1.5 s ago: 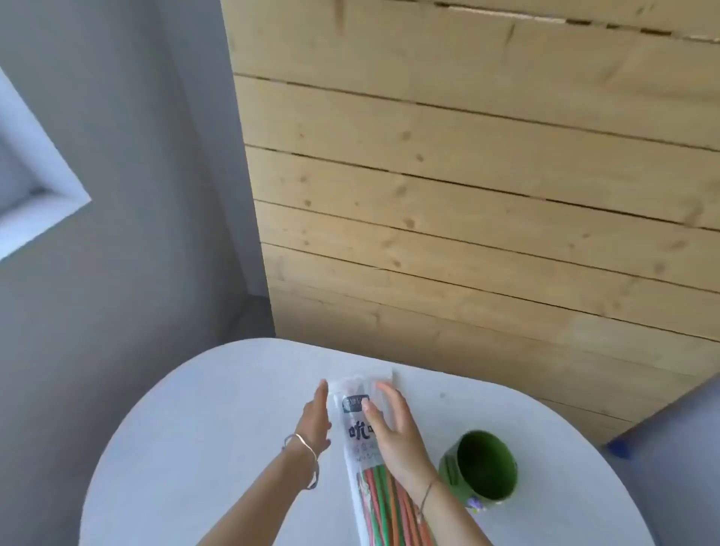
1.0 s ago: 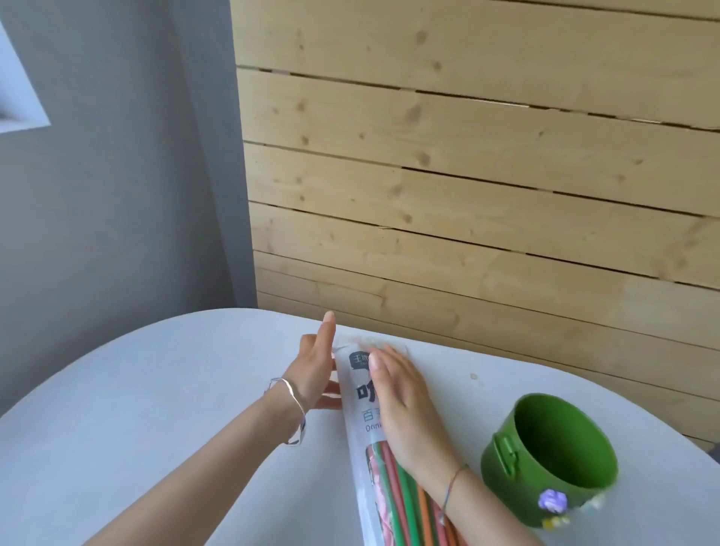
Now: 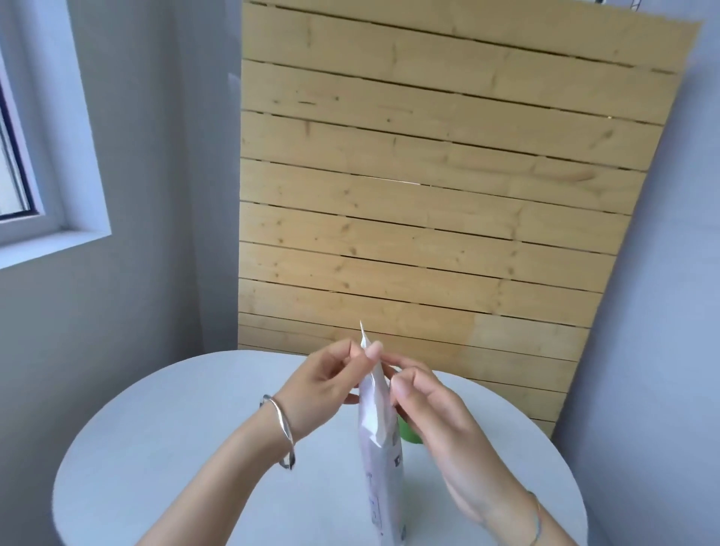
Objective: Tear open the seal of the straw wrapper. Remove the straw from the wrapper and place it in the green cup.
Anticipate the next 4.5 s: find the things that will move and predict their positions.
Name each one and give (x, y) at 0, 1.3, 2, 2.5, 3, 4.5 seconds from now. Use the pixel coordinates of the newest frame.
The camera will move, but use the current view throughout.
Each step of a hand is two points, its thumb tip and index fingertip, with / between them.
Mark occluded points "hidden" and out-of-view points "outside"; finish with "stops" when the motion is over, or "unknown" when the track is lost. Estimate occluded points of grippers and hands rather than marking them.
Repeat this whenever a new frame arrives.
plastic straw bag: (381, 450) (403, 502) (302, 402) (274, 330) (282, 351) (302, 381)
left hand: (378, 344)/(363, 377) (377, 381)/(369, 428) (297, 341)/(359, 372) (363, 347)/(321, 334) (341, 343)/(356, 350) (352, 358)/(363, 357)
right hand: (393, 379)/(380, 416) (432, 384)/(422, 417) (326, 354)/(332, 361) (412, 357)/(386, 346) (399, 358)/(391, 353) (447, 327)/(441, 339)

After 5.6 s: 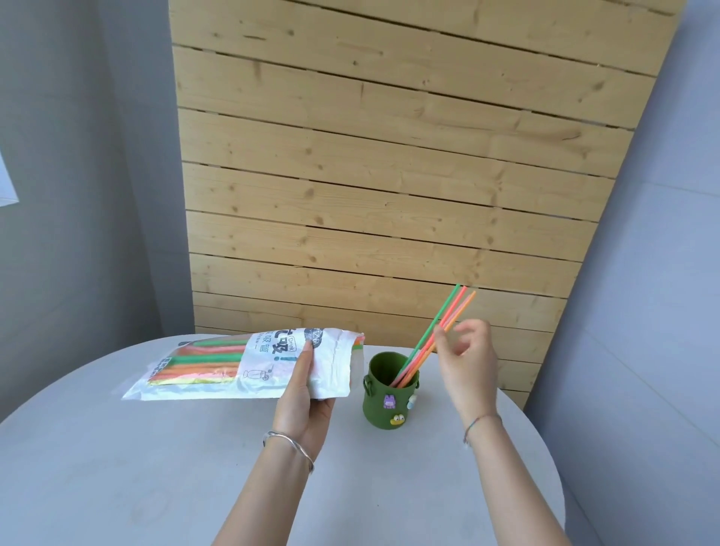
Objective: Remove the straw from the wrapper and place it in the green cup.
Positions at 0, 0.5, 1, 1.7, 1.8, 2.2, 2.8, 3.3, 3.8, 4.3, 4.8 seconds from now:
plastic straw bag: (248, 366) (276, 367) (264, 312) (238, 381) (249, 382) (253, 382) (265, 377) (250, 372) stops
bunch of green, pink and orange straws: (430, 341) (440, 326) (440, 326) (440, 326) (440, 326) (440, 326) (440, 326) hidden hidden hidden hidden
bunch of yellow, pink, orange and green straws: hidden hidden hidden (366, 352) (379, 359) (416, 352) (467, 333) (465, 298) (427, 333) (429, 336) (439, 336)
left hand: (315, 342)/(322, 335) (284, 336)/(346, 340) (340, 347)/(329, 338) (281, 348)/(298, 343) (292, 350)/(309, 347) (294, 347)/(312, 342) (305, 344)/(322, 342) (296, 341)/(310, 336) (298, 340)/(310, 335) (298, 339)/(310, 336) (304, 344)/(316, 339)
right hand: (436, 325)/(450, 332) (333, 380)/(351, 399) (398, 358)/(363, 344) (437, 327)/(433, 337) (412, 329)/(411, 338) (441, 319)/(424, 335) (430, 309)/(416, 329) (434, 295)/(428, 320) (410, 321)/(412, 341) (427, 311)/(438, 311) (435, 347)/(436, 348)

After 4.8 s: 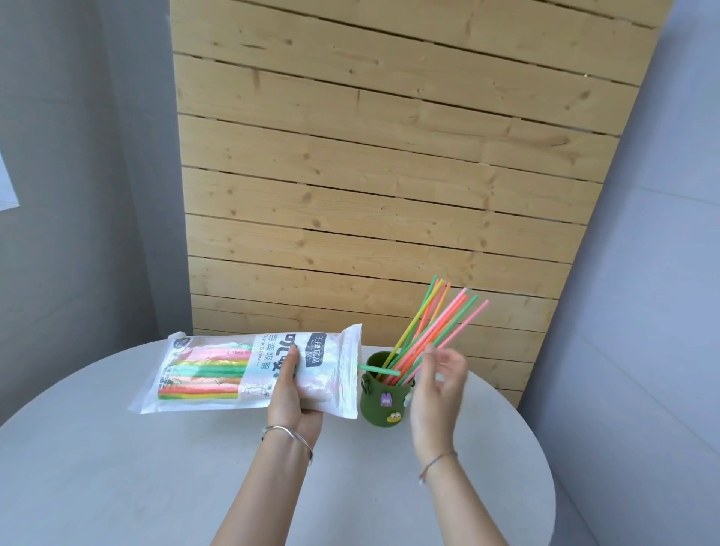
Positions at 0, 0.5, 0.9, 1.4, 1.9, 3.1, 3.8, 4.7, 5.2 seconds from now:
plastic straw bag: (253, 371) (270, 316) (250, 363) (258, 375) (260, 374) (247, 375) (248, 373) (252, 321) (245, 369)
bunch of blue, pink and green straws: hidden hidden (365, 374) (387, 373) (418, 362) (416, 331) (443, 342) stops
left hand: (303, 344)/(315, 339) (345, 340)/(333, 335) (299, 341)/(312, 341) (305, 349)/(318, 345) (307, 349)/(317, 343) (294, 345)/(304, 345) (299, 345)/(308, 342) (324, 340)/(315, 336) (294, 346)/(300, 344)
right hand: (430, 346)/(432, 347) (401, 360)/(366, 348) (373, 357)/(372, 368) (378, 348)/(376, 356) (424, 332)/(417, 349) (408, 303)/(411, 327) (434, 319)/(447, 308) (391, 360)/(367, 353) (376, 352)/(376, 372)

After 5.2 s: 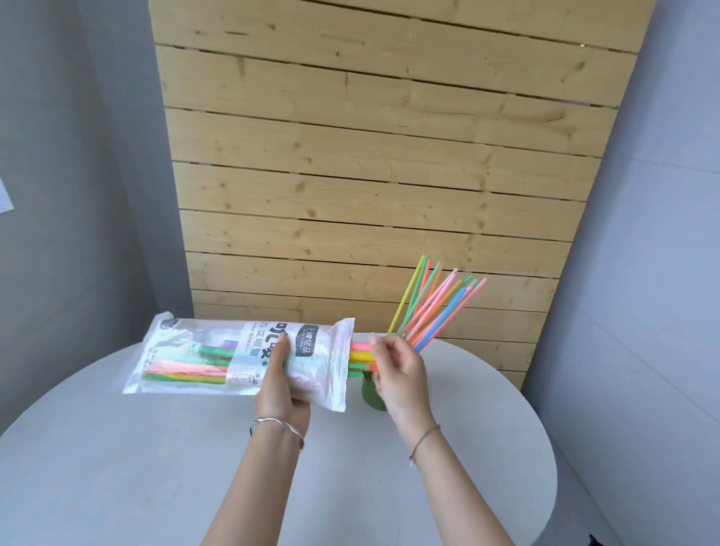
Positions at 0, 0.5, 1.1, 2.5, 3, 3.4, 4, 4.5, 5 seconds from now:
plastic straw bag: (244, 359) (258, 368) (237, 376) (241, 373) (239, 370) (232, 371) (257, 373) (244, 372) (247, 372)
bunch of pink, yellow and orange straws: (360, 352) (368, 347) (434, 326) (401, 326) (391, 319) stops
bunch of purple and orange straws: hidden hidden hidden hidden (346, 357) (350, 349) (420, 338) (450, 293) (411, 326)
left hand: (291, 334)/(298, 332) (303, 340)/(315, 335) (289, 345)/(294, 348) (291, 344)/(295, 344) (293, 341)/(296, 340) (289, 341)/(295, 342) (308, 346)/(310, 344) (297, 344)/(298, 351) (298, 344)/(299, 353)
right hand: (372, 336)/(373, 356) (366, 336)/(365, 349) (438, 300)/(430, 309) (392, 298)/(408, 312) (396, 319)/(391, 330) (391, 330)/(387, 340) (413, 314)/(406, 337) (439, 270)/(440, 303) (404, 293)/(420, 319)

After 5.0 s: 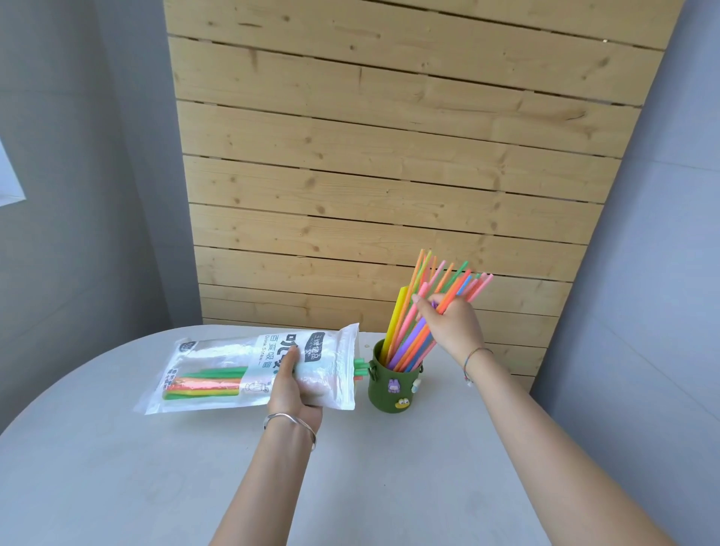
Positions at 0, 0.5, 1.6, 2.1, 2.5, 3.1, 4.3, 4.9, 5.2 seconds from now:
bunch of purple and orange straws: (422, 329) (413, 317) (413, 317) (413, 317) (413, 317) (413, 317) hidden hidden hidden
bunch of green and pink straws: hidden hidden (361, 363) (380, 358) (372, 362) (386, 362) (431, 303) (420, 315) (430, 320)
left hand: (305, 342)/(306, 352) (304, 342)/(306, 344) (296, 346)/(300, 346) (299, 339)/(313, 338) (307, 345)/(317, 345) (300, 347)/(309, 346) (295, 341)/(300, 346) stops
right hand: (415, 294)/(431, 321) (419, 329)/(409, 341) (398, 332)/(399, 346) (411, 331)/(405, 340) (391, 338)/(387, 346) (391, 337)/(384, 350) (402, 314)/(408, 321) (417, 281)/(443, 258) (433, 274)/(442, 253)

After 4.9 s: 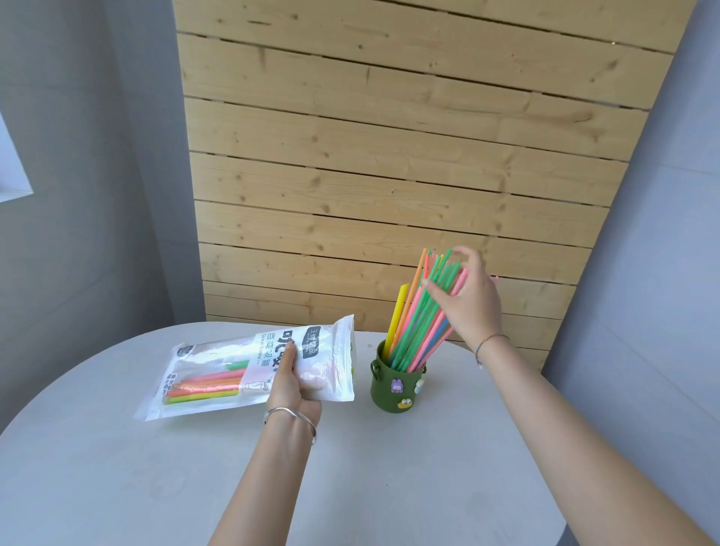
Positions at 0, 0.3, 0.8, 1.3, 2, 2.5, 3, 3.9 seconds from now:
plastic straw bag: (253, 367) (254, 368) (245, 360) (259, 307) (229, 374) (248, 375) (248, 378) (242, 379)
bunch of green, purple, orange and yellow straws: hidden hidden hidden (364, 403) (359, 363) (391, 361) (411, 355) (495, 313)
left hand: (299, 339)/(306, 342) (300, 339)/(307, 343) (297, 332)/(298, 339) (325, 325)/(314, 328) (278, 345)/(283, 347) (297, 351)/(302, 351) (294, 353)/(300, 350) (286, 354)/(290, 356)
right hand: (423, 281)/(448, 258) (438, 275)/(447, 254) (373, 343)/(371, 331) (373, 367)/(358, 366) (414, 344)/(411, 354) (412, 337)/(416, 336) (438, 326)/(429, 339) (501, 280)/(481, 297)

